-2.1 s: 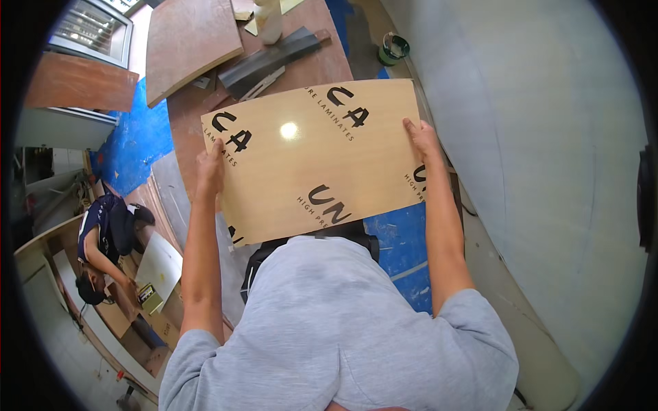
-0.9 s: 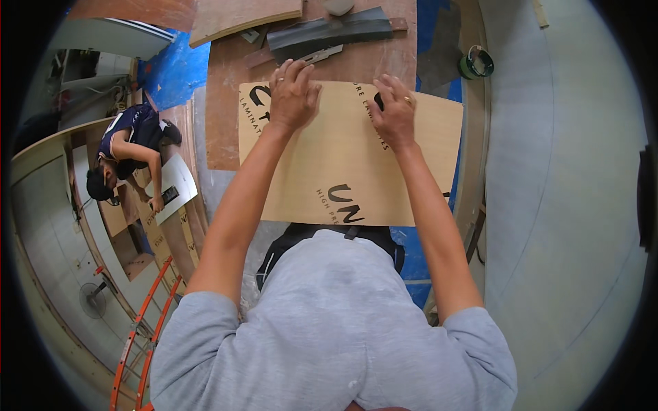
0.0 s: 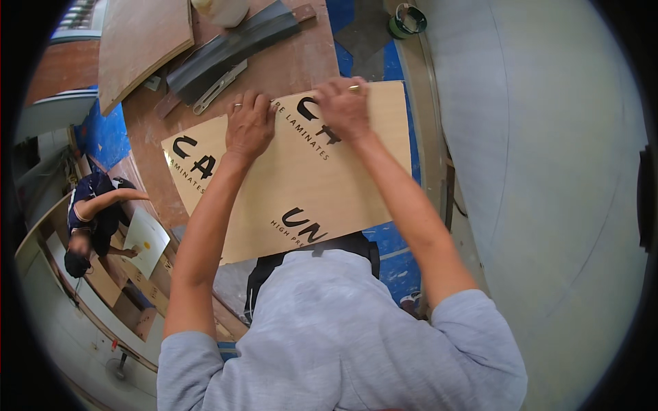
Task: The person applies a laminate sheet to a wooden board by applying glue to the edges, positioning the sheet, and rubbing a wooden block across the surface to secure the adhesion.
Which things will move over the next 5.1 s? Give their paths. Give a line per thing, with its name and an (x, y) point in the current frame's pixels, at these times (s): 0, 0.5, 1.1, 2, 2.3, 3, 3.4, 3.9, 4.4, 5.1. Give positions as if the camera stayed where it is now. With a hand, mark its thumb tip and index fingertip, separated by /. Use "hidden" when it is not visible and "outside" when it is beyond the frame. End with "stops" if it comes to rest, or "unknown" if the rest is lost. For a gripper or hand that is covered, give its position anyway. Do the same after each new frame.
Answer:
laminated wooden board with black lettering: (294, 166) (297, 166) (306, 160) (309, 161) (310, 161) (310, 160) (300, 160) (295, 168) stops
left hand: (273, 107)/(269, 101) (340, 99)/(343, 85) (343, 99)/(346, 91) (359, 94)/(366, 87) (359, 95)/(365, 87) (339, 100)/(342, 84) (338, 100)/(342, 87) (297, 108)/(298, 92) (269, 119)/(261, 99) (301, 116)/(292, 93)
right hand: (319, 98)/(319, 91) (369, 76)/(396, 70) (368, 78)/(394, 74) (378, 72)/(390, 71) (371, 77)/(385, 71) (377, 69)/(388, 70) (366, 78)/(396, 68) (336, 87)/(341, 87) (307, 105)/(310, 90) (308, 103)/(301, 92)

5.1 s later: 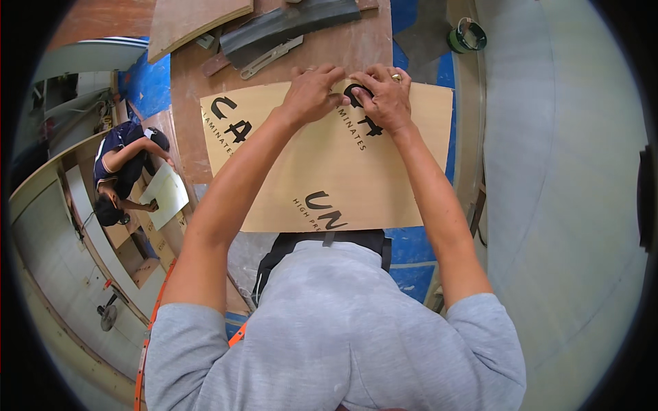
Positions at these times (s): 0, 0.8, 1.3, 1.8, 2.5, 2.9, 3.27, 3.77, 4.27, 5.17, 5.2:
laminated wooden board with black lettering: (329, 154) (326, 155) (323, 155) (316, 154) (310, 154) (302, 156) (299, 156) (303, 155) stops
left hand: (347, 102)/(343, 77) (338, 106)/(334, 78) (271, 97)/(253, 89) (207, 96)/(205, 95) (226, 96)/(228, 90) (229, 94)/(229, 89) (231, 95)/(231, 88) (236, 91)/(236, 90) (232, 93)/(231, 95) (234, 96)/(236, 91) (234, 96)/(236, 90)
right hand: (356, 91)/(352, 79) (350, 83)/(349, 78) (345, 85)/(355, 77) (343, 91)/(354, 79) (241, 116)/(241, 87) (240, 115)/(238, 87) (245, 100)/(245, 82) (240, 112)/(247, 88) (240, 112)/(246, 89) (241, 111)/(240, 87) (241, 111)/(240, 87)

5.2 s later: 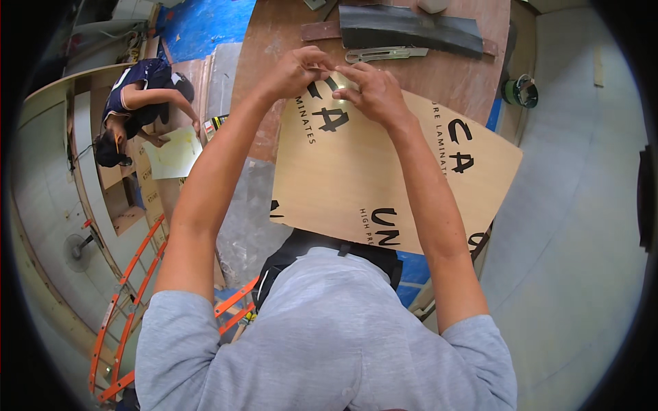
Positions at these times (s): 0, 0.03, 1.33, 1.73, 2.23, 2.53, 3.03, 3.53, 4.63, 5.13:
laminated wooden board with black lettering: (387, 166) (387, 166) (384, 164) (383, 163) (386, 163) (384, 164) (395, 167) (397, 171) (376, 79) (388, 98)
left hand: (326, 74)/(329, 70) (326, 74)/(330, 69) (302, 57)/(309, 58) (298, 61)/(305, 60) (299, 60)/(305, 58) (306, 65)/(309, 61) (294, 64)/(295, 57) (267, 109)/(275, 108) (182, 75)/(187, 67) (134, 97)/(138, 83)
right hand: (333, 95)/(339, 68) (333, 95)/(339, 67) (330, 67)/(343, 69) (335, 64)/(342, 71) (351, 67)/(356, 62) (352, 92)/(350, 69) (461, 117)/(469, 103) (513, 176)/(500, 173) (542, 147)/(539, 129) (597, 143)/(607, 130)

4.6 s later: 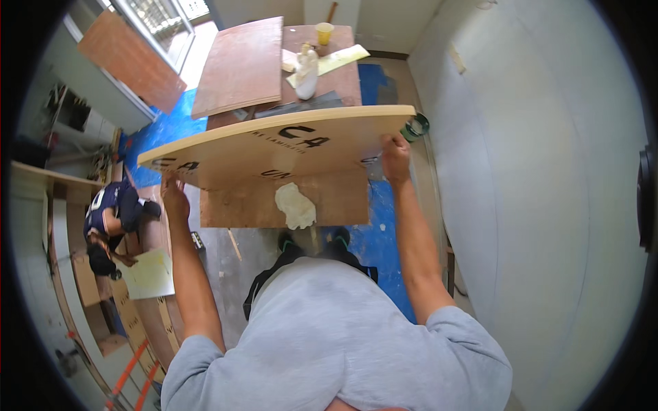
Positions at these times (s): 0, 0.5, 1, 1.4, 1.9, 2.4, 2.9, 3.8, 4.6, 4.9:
laminated wooden board with black lettering: (280, 151) (283, 152) (278, 162) (282, 168) (279, 166) (263, 171) (223, 176) (165, 184) (174, 193) (174, 196)
left hand: (170, 174)/(172, 169) (142, 181)/(140, 176) (278, 104)/(278, 97) (244, 115)/(225, 99) (144, 130)/(134, 130) (122, 161)/(143, 155) (163, 169)/(161, 155) (156, 175)/(161, 161) (160, 166)/(168, 159) (156, 170)/(153, 164)
right hand: (384, 137)/(380, 130) (382, 102)/(401, 92) (376, 102)/(393, 95) (388, 115)/(402, 105) (387, 115)/(399, 105) (400, 111)/(409, 102) (255, 119)/(254, 105) (156, 172)/(164, 163) (159, 164)/(162, 162) (160, 162)/(164, 158)

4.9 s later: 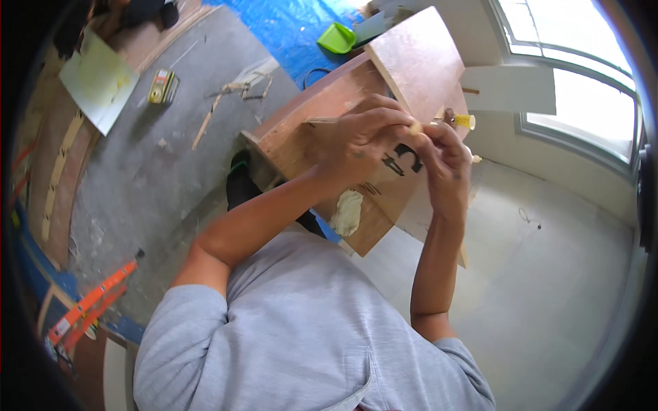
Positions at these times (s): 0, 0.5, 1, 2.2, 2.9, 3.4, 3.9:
laminated wooden board with black lettering: (389, 180) (417, 208) (420, 209) (436, 229) (427, 216) (411, 199) (418, 198)
left hand: (405, 130)/(411, 120) (393, 120)/(395, 112) (384, 113)/(387, 98) (424, 177)/(444, 169) (433, 233)/(452, 214) (428, 192)/(441, 168) (423, 172)/(441, 162)
right hand: (416, 134)/(415, 128) (402, 129)/(403, 116) (409, 176)/(429, 145) (451, 234)/(458, 226) (450, 225)/(461, 215) (454, 227)/(455, 218) (433, 152)/(441, 133)

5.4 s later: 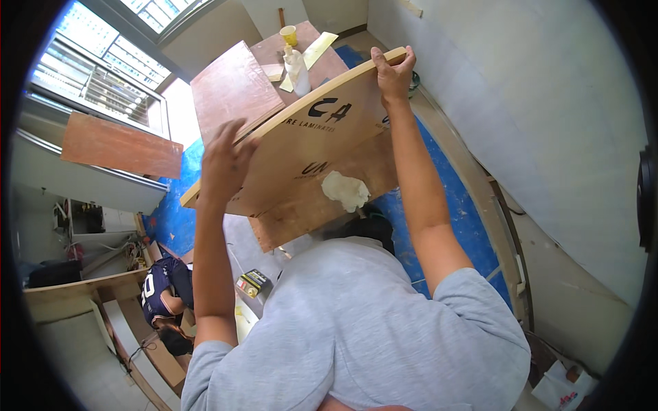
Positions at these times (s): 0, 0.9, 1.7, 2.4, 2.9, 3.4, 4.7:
left hand: (255, 139)/(243, 122) (297, 109)/(286, 110) (296, 108)/(287, 109) (296, 108)/(287, 107) (293, 108)/(285, 104) (292, 110)/(284, 104) (285, 109)/(278, 105)
right hand: (373, 49)/(406, 48) (313, 96)/(363, 51) (323, 94)/(327, 81) (333, 87)/(332, 82) (331, 82)/(331, 76) (394, 39)/(392, 42) (324, 89)/(328, 84)

